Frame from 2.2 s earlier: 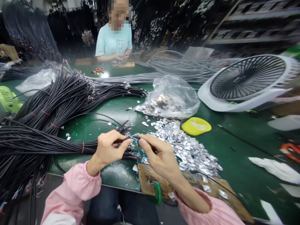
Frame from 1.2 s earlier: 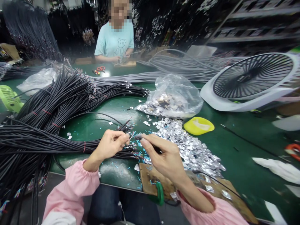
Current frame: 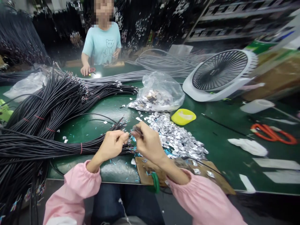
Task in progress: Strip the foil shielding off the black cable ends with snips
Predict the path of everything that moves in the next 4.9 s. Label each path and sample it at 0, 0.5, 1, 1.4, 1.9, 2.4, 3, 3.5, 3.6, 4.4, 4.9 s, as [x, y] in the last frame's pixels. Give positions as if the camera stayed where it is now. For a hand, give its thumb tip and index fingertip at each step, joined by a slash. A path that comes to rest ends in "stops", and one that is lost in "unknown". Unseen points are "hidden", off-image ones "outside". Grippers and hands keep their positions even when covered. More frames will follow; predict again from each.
small dark snips: [138, 131] [151, 128] [145, 134] [157, 127] [150, 133] [149, 134] [142, 127] [147, 133] [145, 130] [149, 131] [145, 127]
black cable bundle with red tie: [68, 149] [69, 148] [70, 147] [71, 146] [72, 145] stops
left hand: [128, 132]/[122, 144] [127, 130]/[122, 144] [128, 131]/[125, 143] [128, 130]/[123, 142] [129, 133]/[126, 141] [128, 133]/[126, 141] [132, 133]/[124, 143] [129, 129]/[118, 140] [130, 129]/[119, 141] [126, 132]/[127, 129] [124, 131]/[130, 129]
right hand: [130, 128]/[136, 134] [138, 122]/[141, 132] [137, 131]/[132, 132] [142, 124]/[139, 127] [137, 130]/[132, 134] [138, 131]/[133, 134] [135, 134]/[134, 138] [131, 133]/[127, 135] [131, 132]/[127, 133] [135, 129]/[130, 131] [132, 126]/[129, 132]

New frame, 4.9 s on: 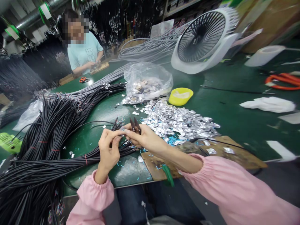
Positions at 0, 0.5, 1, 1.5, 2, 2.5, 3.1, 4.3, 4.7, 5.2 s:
small dark snips: [135, 127] [134, 133] [136, 134] [136, 134] [135, 135] [139, 133] [133, 129] [142, 122] [136, 129] [137, 128]
left hand: [118, 136]/[123, 132] [116, 134]/[118, 133] [117, 135]/[119, 133] [120, 136]/[118, 132] [116, 135]/[119, 137] [121, 135]/[121, 140] [122, 135]/[123, 139] [119, 132]/[119, 141] stops
right hand: [122, 130]/[123, 135] [123, 131]/[117, 133] [124, 132]/[118, 136] [124, 131]/[118, 133] [124, 132]/[118, 132] [122, 132]/[124, 134] [121, 136]/[125, 137] [133, 118]/[133, 121] [123, 129]/[124, 133] [125, 132]/[125, 135]

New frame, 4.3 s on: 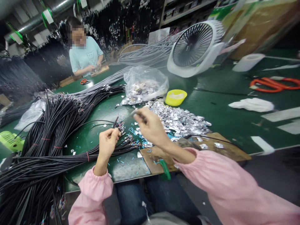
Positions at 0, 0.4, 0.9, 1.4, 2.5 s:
small dark snips: [142, 118] [136, 124] [137, 124] stops
right hand: [133, 115]/[133, 117] [124, 125]/[125, 129] [126, 127]/[126, 131] [124, 125]/[123, 123] [122, 125]/[125, 122]

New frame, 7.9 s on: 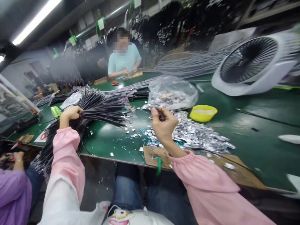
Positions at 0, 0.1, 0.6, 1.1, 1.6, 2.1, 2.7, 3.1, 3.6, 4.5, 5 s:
small dark snips: [161, 115] [154, 120] [120, 128] [152, 108] [144, 114] [150, 114] [147, 117] [143, 117] [145, 118] [139, 119] [141, 118]
black cable bundle with red tie: [77, 114] [82, 116] [87, 117] [89, 125] [93, 122] [96, 119] stops
left hand: [80, 116]/[85, 116] [85, 117]/[90, 116] [92, 118]/[95, 112] [99, 128]/[108, 126] [137, 144]/[139, 143] [134, 118]/[135, 118] [135, 119]/[136, 120] [131, 116]/[131, 117] [132, 116]/[132, 118] unknown
right hand: [153, 110]/[147, 110] [141, 120]/[135, 119] [117, 133]/[117, 130] [146, 109]/[147, 109] [143, 116]/[139, 114] [140, 111]/[140, 117] [138, 114]/[137, 116] [136, 115]/[135, 114] [138, 114]/[135, 115] [139, 116]/[132, 117] [136, 115]/[133, 119]

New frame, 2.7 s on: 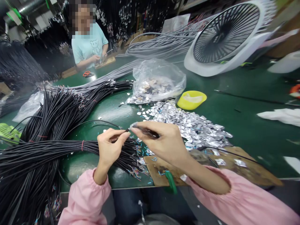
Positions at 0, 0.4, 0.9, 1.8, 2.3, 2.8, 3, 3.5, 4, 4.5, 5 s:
small dark snips: [147, 131] [144, 133] [146, 133] [138, 138] [138, 132] [154, 126] [160, 119] [146, 130] [148, 128] [143, 138] [140, 140]
left hand: [129, 133]/[129, 133] [123, 131]/[122, 133] [124, 131]/[124, 133] unknown
right hand: [134, 128]/[131, 129] [132, 131]/[128, 128] [134, 129]/[128, 127] [137, 132]/[126, 135] [129, 129]/[127, 134] [137, 125]/[136, 131] [140, 114]/[141, 125] [135, 126]/[131, 130] [134, 130]/[133, 133] [122, 143]/[131, 146] [129, 136]/[122, 137]

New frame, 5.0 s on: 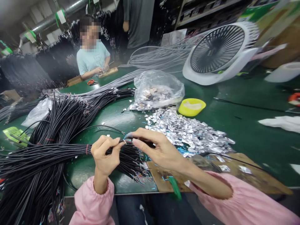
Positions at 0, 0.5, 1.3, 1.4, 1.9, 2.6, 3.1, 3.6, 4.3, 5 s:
small dark snips: [142, 142] [143, 142] [147, 139] [150, 138] [146, 130] [144, 134] [139, 127] [150, 127] [153, 129] [154, 131]
black cable bundle with red tie: [75, 150] [75, 149] [73, 151] [74, 151] [76, 150] [76, 150] [72, 153] [72, 153] [79, 147] [80, 147]
left hand: [121, 140]/[121, 143] [122, 140]/[122, 144] [124, 137]/[127, 151] [127, 139]/[128, 149] [130, 137]/[130, 139] [127, 134]/[127, 142] [126, 133]/[125, 141] [135, 127]/[131, 132] [136, 129]/[134, 134] [137, 129]/[135, 136]
right hand: [132, 139]/[126, 139] [130, 138]/[125, 141] [135, 135]/[131, 138] [134, 134]/[133, 136] [134, 137]/[133, 136] [134, 134]/[137, 136] [140, 125]/[140, 127] [137, 126]/[139, 132] [139, 127]/[140, 134] [141, 129]/[143, 137]

